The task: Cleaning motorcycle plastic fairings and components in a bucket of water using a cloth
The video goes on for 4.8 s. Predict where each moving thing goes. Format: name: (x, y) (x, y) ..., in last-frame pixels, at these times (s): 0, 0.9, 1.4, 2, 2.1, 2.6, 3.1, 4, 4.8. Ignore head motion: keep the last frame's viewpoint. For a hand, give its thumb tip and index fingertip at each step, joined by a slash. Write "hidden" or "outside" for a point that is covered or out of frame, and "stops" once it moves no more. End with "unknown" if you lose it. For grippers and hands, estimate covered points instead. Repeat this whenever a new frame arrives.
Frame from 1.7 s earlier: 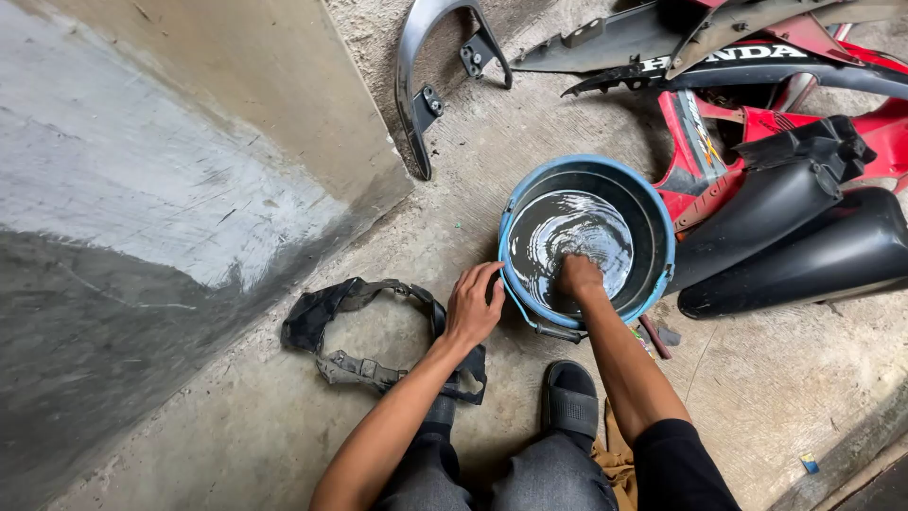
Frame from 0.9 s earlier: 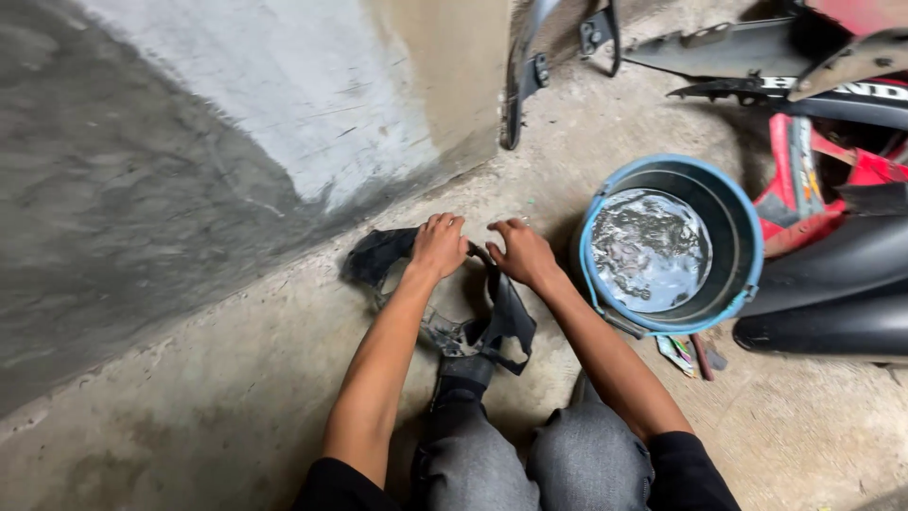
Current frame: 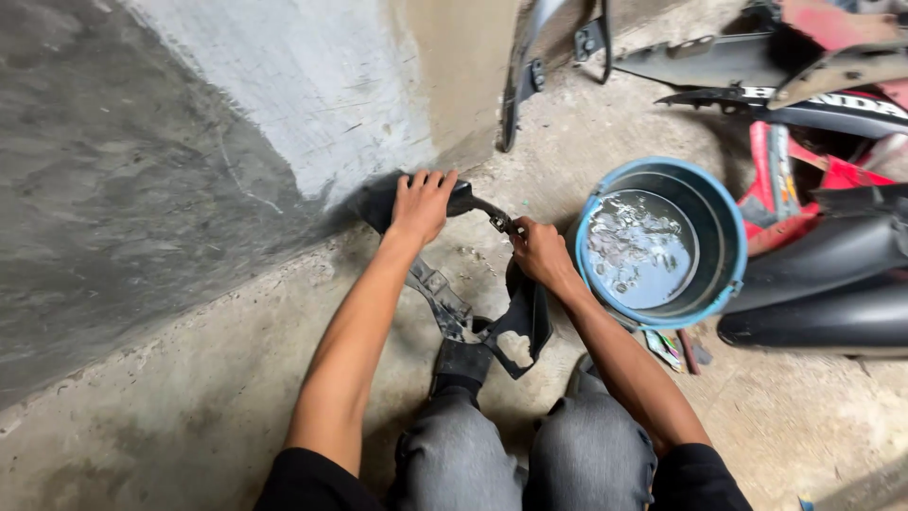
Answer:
black plastic fairing frame: (451, 291) (674, 235) (672, 233) (675, 240) (671, 241) (655, 231) (645, 236) stops
colorful soap sachet: (663, 348) (663, 348) (663, 348) (663, 348) (663, 348) (663, 348) (670, 348) (694, 231) (612, 188)
left hand: (439, 201)/(453, 175) (665, 182)/(660, 159) (661, 203)/(646, 194) (668, 242)/(648, 228) (661, 244)/(643, 226) (716, 268)/(732, 258) (712, 338)/(716, 333) (688, 258)/(729, 196) (624, 171)/(603, 167)
right hand: (517, 238)/(514, 227) (738, 222)/(740, 214) (756, 200)/(755, 190) (741, 171)/(742, 154) (751, 173)/(767, 148) (787, 274)/(784, 270) (664, 351)/(679, 339) (695, 238)/(712, 219) (572, 247)/(578, 228)

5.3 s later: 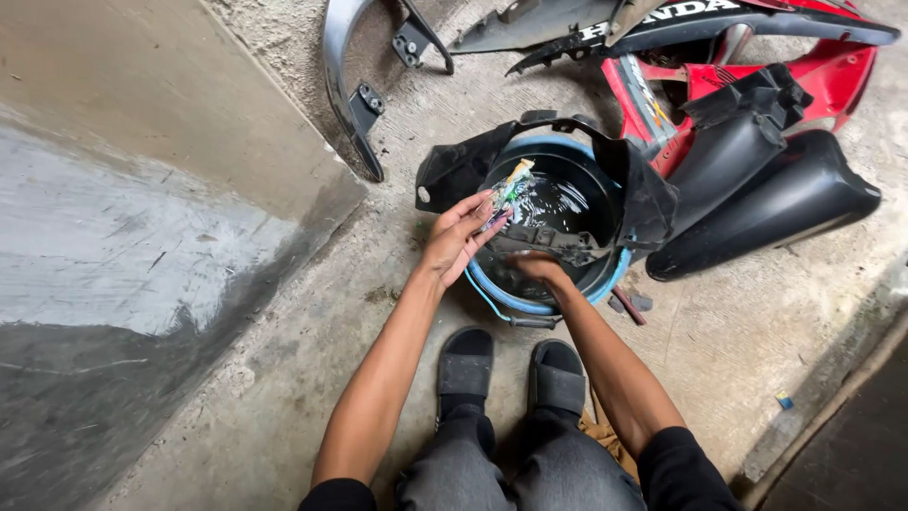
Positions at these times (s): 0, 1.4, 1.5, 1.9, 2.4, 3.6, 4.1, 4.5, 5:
colorful soap sachet: (505, 194) (534, 151) (540, 152) (549, 177) (554, 190) stops
grey cleaning cloth: hidden (581, 168) (575, 178) (564, 192) (577, 193) (575, 200) (574, 201) (568, 210) (568, 205)
left hand: (493, 205)/(492, 191) (528, 176)/(511, 156) (530, 158)/(527, 167) (540, 184)/(537, 187) (527, 200)/(534, 202) (531, 199)/(530, 198) (531, 197)/(541, 169) (524, 189)/(537, 171) (532, 192)/(542, 173)
right hand: (500, 255)/(507, 259) (578, 148)/(560, 151) (581, 152)/(557, 158) (595, 158)/(552, 159) (539, 185)/(543, 179) (545, 179)/(554, 181) (541, 187)/(548, 181) (611, 183)/(566, 174) (554, 210)/(566, 178)

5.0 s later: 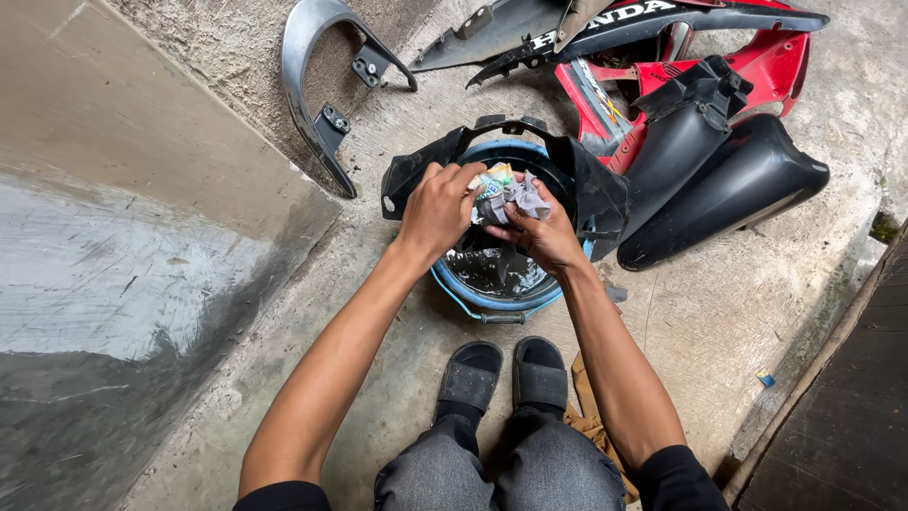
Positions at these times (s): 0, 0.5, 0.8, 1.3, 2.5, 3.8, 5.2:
colorful soap sachet: (491, 183) (480, 187) (482, 190) (461, 185) (454, 190) (478, 174) (481, 163)
grey cleaning cloth: (516, 202) (508, 193) (496, 196) (509, 211) (501, 222) (492, 200) (503, 180)
left hand: (479, 192)/(486, 173) (463, 206)/(479, 179) (462, 199)/(479, 188) (497, 204)/(486, 208) (470, 189)/(459, 191) (490, 198)/(500, 178) (490, 185)/(488, 173)
right hand: (502, 207)/(513, 177) (507, 214)/(513, 152) (513, 202)/(502, 172) (496, 193)/(498, 189) (510, 220)/(493, 202) (490, 216)/(470, 196) (516, 195)/(494, 177)

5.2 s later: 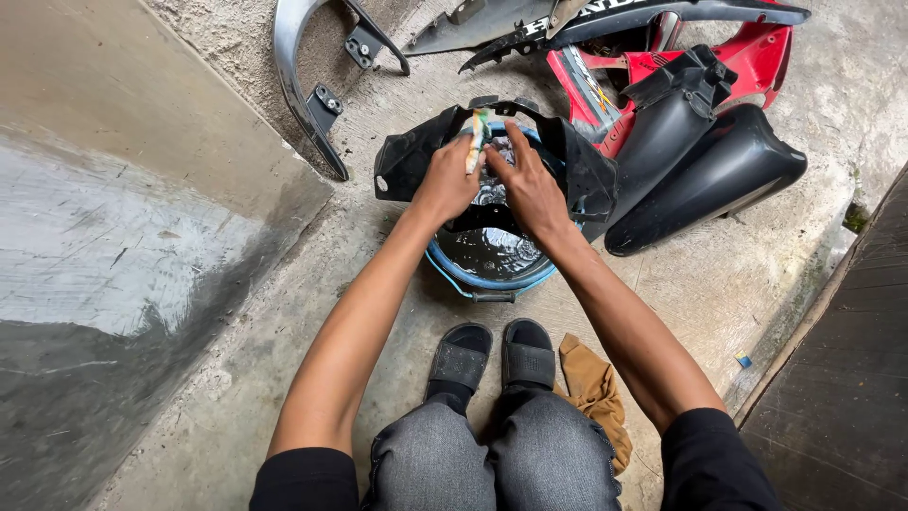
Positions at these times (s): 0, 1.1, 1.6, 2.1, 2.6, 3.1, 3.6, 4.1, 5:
colorful soap sachet: (475, 139) (455, 170) (410, 176) (349, 194) (360, 245) (360, 253) hidden hidden (369, 271)
grey cleaning cloth: (497, 156) (517, 144) (495, 157) (406, 164) (379, 196) (385, 203) (425, 145) (507, 135) (513, 136)
left hand: (484, 161)/(482, 149) (432, 173)/(439, 153) (416, 188)/(412, 159) (360, 209)/(346, 184) (370, 258)/(361, 244) (375, 252)/(347, 235) (394, 160)/(397, 151) (509, 137)/(501, 121) (504, 151)/(513, 119)
right hand: (508, 171)/(488, 153) (513, 160)/(505, 162) (499, 171)/(483, 158) (401, 181)/(393, 175) (392, 221)/(377, 209) (393, 230)/(374, 209) (446, 173)/(429, 119) (520, 159)/(521, 137) (521, 166)/(516, 115)

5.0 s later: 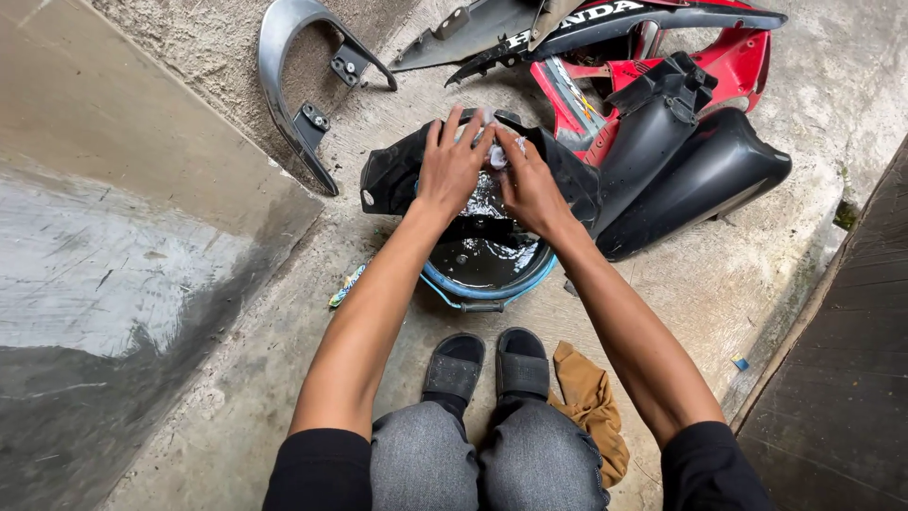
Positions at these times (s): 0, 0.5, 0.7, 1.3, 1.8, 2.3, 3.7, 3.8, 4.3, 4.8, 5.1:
grey cleaning cloth: (492, 145) (497, 162) (498, 157) (490, 124) (476, 122) (501, 155) (565, 172) (572, 194) (562, 183) (552, 163) (562, 193)
left hand: (485, 160)/(493, 128) (490, 181)/(490, 152) (499, 184)/(503, 148) (487, 162)/(482, 134) (476, 151)/(490, 149) (481, 146)/(493, 160) (485, 219)/(484, 226) (485, 218)/(483, 224) (471, 211)/(477, 215) (467, 214)/(476, 209) (477, 241)/(484, 219)
right hand: (501, 174)/(493, 125) (512, 179)/(490, 145) (524, 181)/(490, 144) (477, 158)/(474, 155) (479, 158)/(465, 140) (495, 179)/(478, 155) (568, 194)/(562, 166) (571, 215)/(568, 187) (565, 201)/(553, 177) (542, 189)/(534, 155) (556, 210)/(547, 192)

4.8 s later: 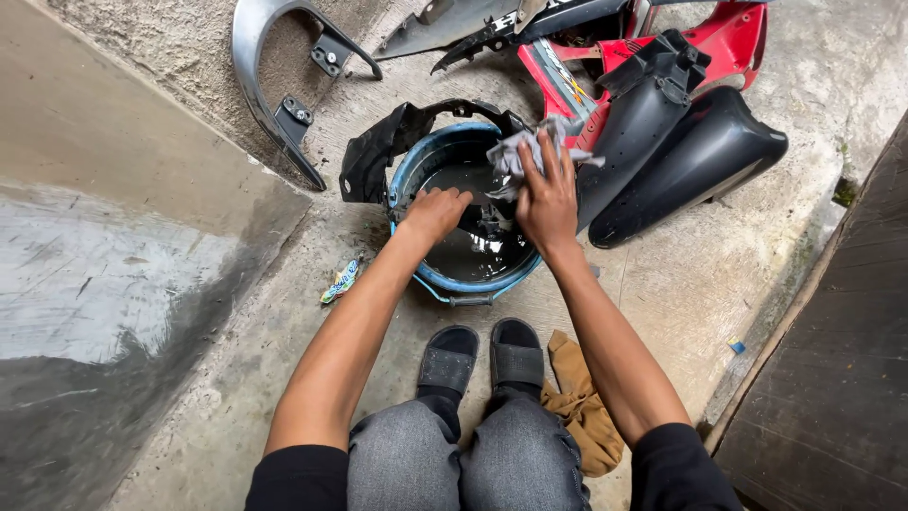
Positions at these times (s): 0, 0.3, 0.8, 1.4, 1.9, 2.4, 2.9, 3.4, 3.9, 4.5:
black plastic fairing frame: (471, 210) (469, 214) (466, 214) (461, 220) (460, 219) (462, 208) (450, 221) (460, 239) stops
grey cleaning cloth: (536, 152) (549, 183) (553, 190) (541, 166) (541, 161) (544, 153) (533, 145) (534, 160) (556, 168) (539, 164)
left hand: (455, 207)/(465, 201) (466, 234)/(472, 212) (470, 224)/(479, 200) (467, 229)/(480, 209) (412, 166)/(410, 116) (385, 198)/(386, 119) (395, 149)/(419, 98) (430, 152)/(434, 129) (425, 165)/(430, 136) (422, 164)/(431, 140)
right hand: (528, 179)/(518, 145) (544, 200)/(534, 182) (545, 209)/(533, 187) (546, 183)/(537, 157) (543, 183)/(537, 156) (540, 185)/(528, 153) (544, 165)/(534, 133) (548, 184)/(533, 153) (557, 190)/(543, 162) (548, 179)/(533, 157)

